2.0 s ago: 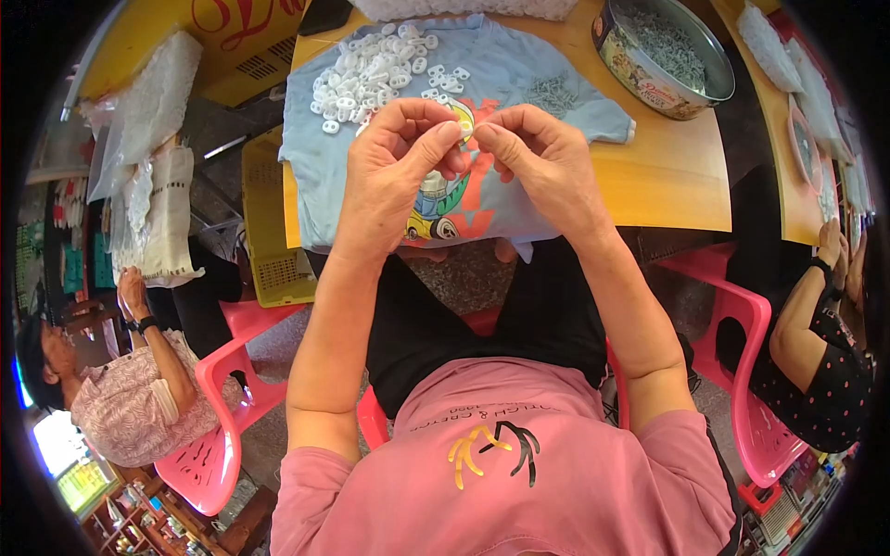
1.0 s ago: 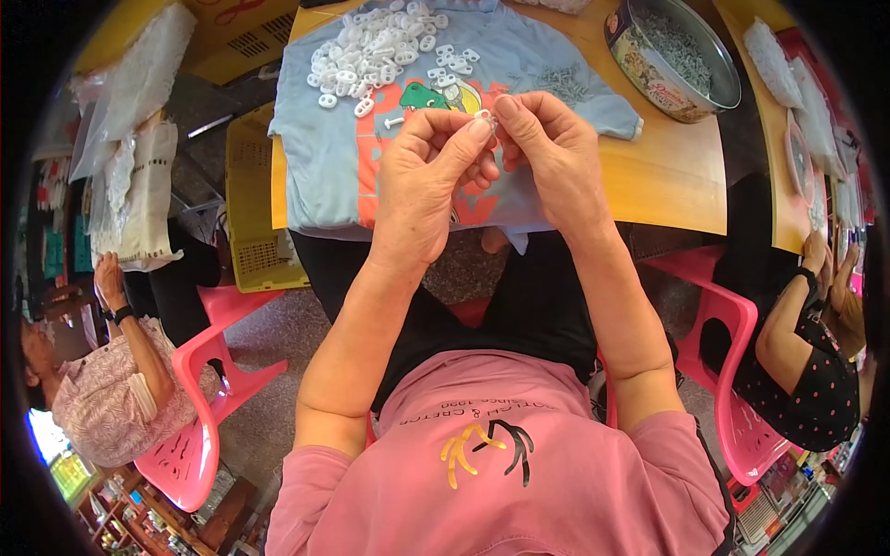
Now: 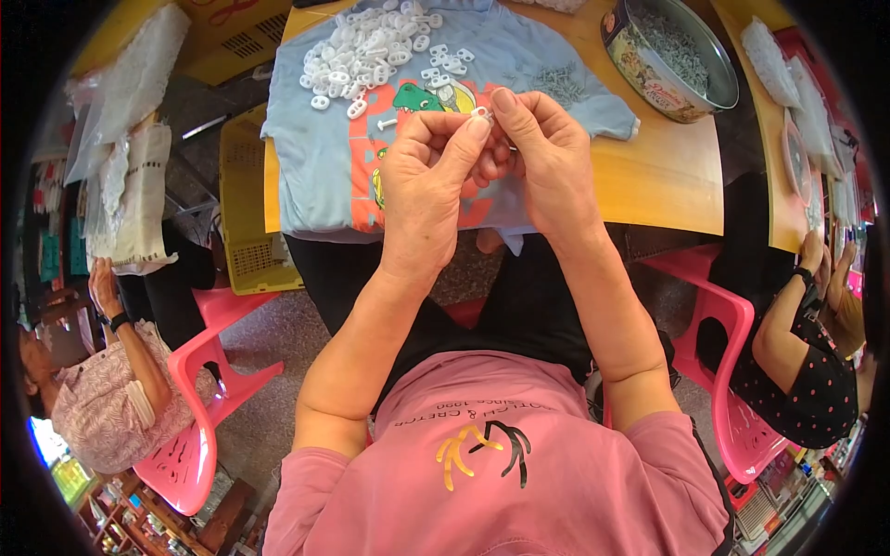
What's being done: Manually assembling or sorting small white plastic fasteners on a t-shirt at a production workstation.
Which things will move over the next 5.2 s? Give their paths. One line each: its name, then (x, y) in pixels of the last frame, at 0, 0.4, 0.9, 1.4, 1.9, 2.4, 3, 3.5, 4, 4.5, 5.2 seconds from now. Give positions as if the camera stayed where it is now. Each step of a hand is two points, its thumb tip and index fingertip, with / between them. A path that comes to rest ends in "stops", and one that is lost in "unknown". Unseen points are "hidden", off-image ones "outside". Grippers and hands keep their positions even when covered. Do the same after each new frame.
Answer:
small white plastic two-hole insert: (481, 114) (476, 114) (477, 117) (476, 119) (458, 115) (456, 129) (474, 148) (469, 150) (464, 145) (469, 148) (410, 149)
tiny metal spring: (491, 117) (487, 116) (487, 118) (481, 124) (476, 130) (470, 136) hidden hidden (471, 149) (449, 151) (421, 154)
left hand: (478, 121)/(477, 127) (474, 120)/(472, 126) (476, 122)/(474, 128) (477, 127)/(472, 132) (455, 122)/(455, 125) (455, 134)/(459, 141) (469, 156)/(472, 164) (466, 158)/(472, 168) (454, 153)/(458, 164) (463, 156)/(468, 165) (403, 160)/(414, 161)
right hand: (504, 94)/(496, 117) (501, 97)/(493, 120) (498, 100)/(491, 120) (490, 101)/(487, 122) (479, 101)/(471, 123) (482, 127)/(487, 125) (486, 150)/(505, 152) (482, 158)/(494, 159) (484, 150)/(490, 145) (483, 154)/(491, 152) (433, 129)/(433, 135)

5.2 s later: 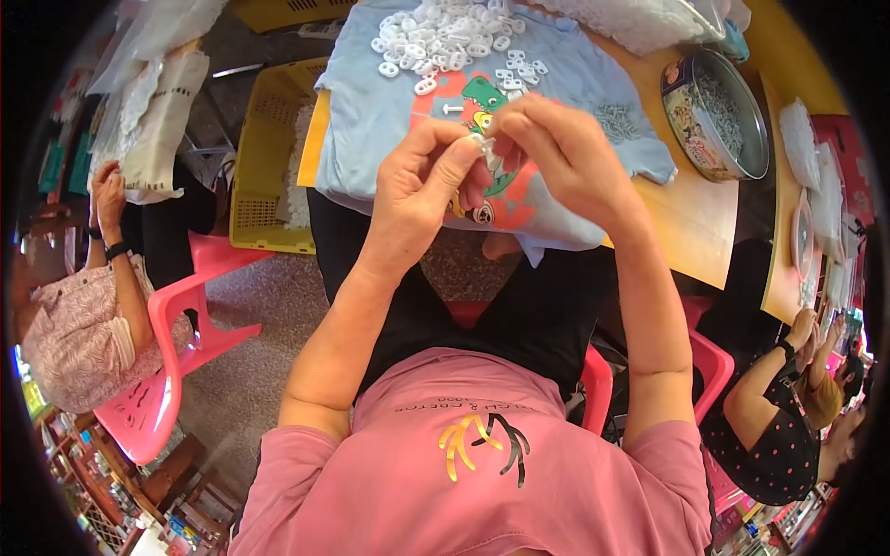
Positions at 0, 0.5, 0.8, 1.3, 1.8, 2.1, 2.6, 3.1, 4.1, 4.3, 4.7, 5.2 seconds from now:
small white plastic two-hole insert: (478, 140) (420, 131) (434, 132) (498, 144) (496, 141) (493, 133) (491, 130) (504, 155) hidden hidden hidden hidden
white oval plastic cord-lock shell: (426, 86) (446, 90) (461, 93) (520, 130) (520, 132) (512, 128) (500, 127) (512, 144) (506, 96) (277, 86) hidden hidden
tiny metal spring: (488, 147) (427, 136) (441, 137) hidden hidden hidden hidden hidden hidden hidden hidden hidden
left hand: (470, 148)/(478, 153) (411, 136)/(424, 144) (424, 135)/(437, 143) (491, 146)/(497, 156) (494, 146)/(498, 155) (491, 143)/(494, 151) (492, 141)/(492, 147) (509, 155)/(519, 100) (498, 138)/(516, 111) (517, 166)/(528, 157) (536, 205)/(557, 200) (535, 197)/(556, 198)
right hand: (504, 128)/(500, 133) (438, 83)/(431, 78) (471, 95)/(466, 90) (543, 122)/(519, 111) (538, 129)/(522, 118) (527, 134)/(522, 113) (513, 139)/(509, 119) (536, 146)/(511, 130) (521, 96)/(508, 79) (377, 55)/(365, 40) (517, 66)/(519, 54) (513, 73)/(517, 61)

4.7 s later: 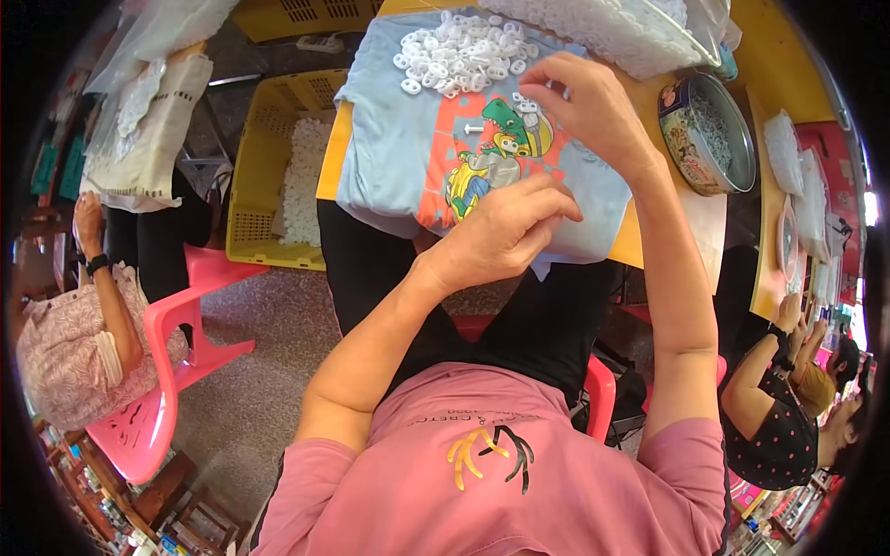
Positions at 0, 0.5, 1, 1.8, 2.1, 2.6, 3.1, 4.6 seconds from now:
small white plastic two-hole insert: hidden hidden (544, 138) (561, 169) (555, 166) (549, 174) (545, 187) (539, 164)
left hand: (549, 222)/(569, 217) (548, 214)/(568, 215) (532, 163)/(529, 140) (551, 188)/(552, 169) (549, 186)/(550, 162) (547, 188)/(545, 174) (537, 193)/(537, 184) (530, 168)/(529, 163)
right hand: (532, 89)/(532, 78) (524, 95)/(528, 84) (561, 138)/(543, 123) (573, 171)/(563, 167) (580, 176)/(563, 163) (564, 184)/(561, 168) (605, 163)/(606, 154) (566, 165)/(552, 158)

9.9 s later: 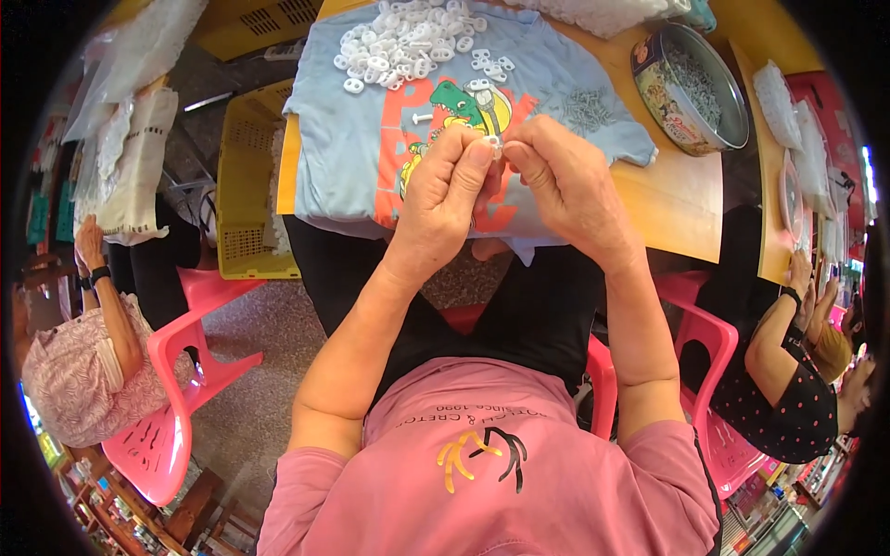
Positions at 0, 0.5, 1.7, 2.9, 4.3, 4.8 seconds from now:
small white plastic two-hole insert: (494, 143) (501, 146) (457, 137) (486, 138) (482, 161) hidden
white oval plastic cord-lock shell: hidden hidden (511, 109) (508, 132) (485, 148) (462, 157)
left hand: (482, 144)/(489, 168) (499, 156)/(504, 167) (447, 139)/(474, 149) (482, 142)/(493, 144) (471, 162)/(481, 98) (446, 171)/(499, 123)
right hand: (514, 151)/(515, 145) (514, 157)/(521, 155) (533, 110)/(508, 102) (529, 134)/(508, 113) (506, 150)/(486, 133) (483, 160)/(462, 142)

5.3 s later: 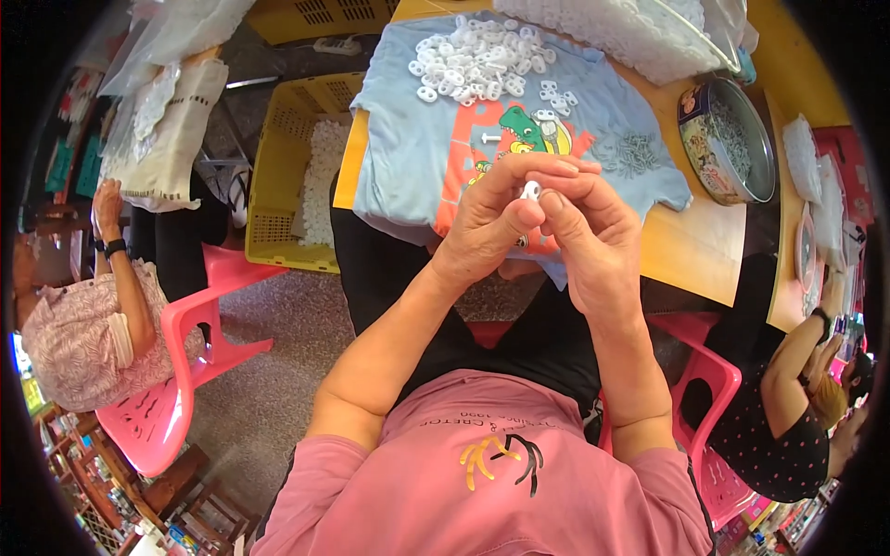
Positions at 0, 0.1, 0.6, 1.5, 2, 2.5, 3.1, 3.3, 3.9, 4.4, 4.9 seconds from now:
white oval plastic cord-lock shell: (531, 190) (533, 191) (332, 93) hidden hidden hidden hidden hidden hidden hidden hidden
small white plastic two-hole insert: (545, 115) (545, 115) hidden hidden (562, 181) (560, 197) (565, 203) (561, 194) (543, 166) stops
left hand: (530, 210)/(569, 170) (531, 216)/(569, 171) (513, 144)/(525, 107) (570, 204)/(586, 192) (566, 188)/(566, 180) (564, 201)/(564, 189) (565, 206)/(566, 194) (560, 195)/(562, 185) (545, 168)/(545, 162) (545, 160)/(547, 156) (545, 166)/(546, 163)
right hand: (548, 198)/(538, 186) (547, 201)/(539, 190) (425, 64)/(415, 51) (559, 124)/(558, 111) (584, 195)/(582, 186) (604, 180)/(604, 168) (579, 130)/(580, 125) (579, 126)/(581, 122) (585, 118)/(588, 110) (580, 159)/(568, 153) (571, 155)/(558, 162)

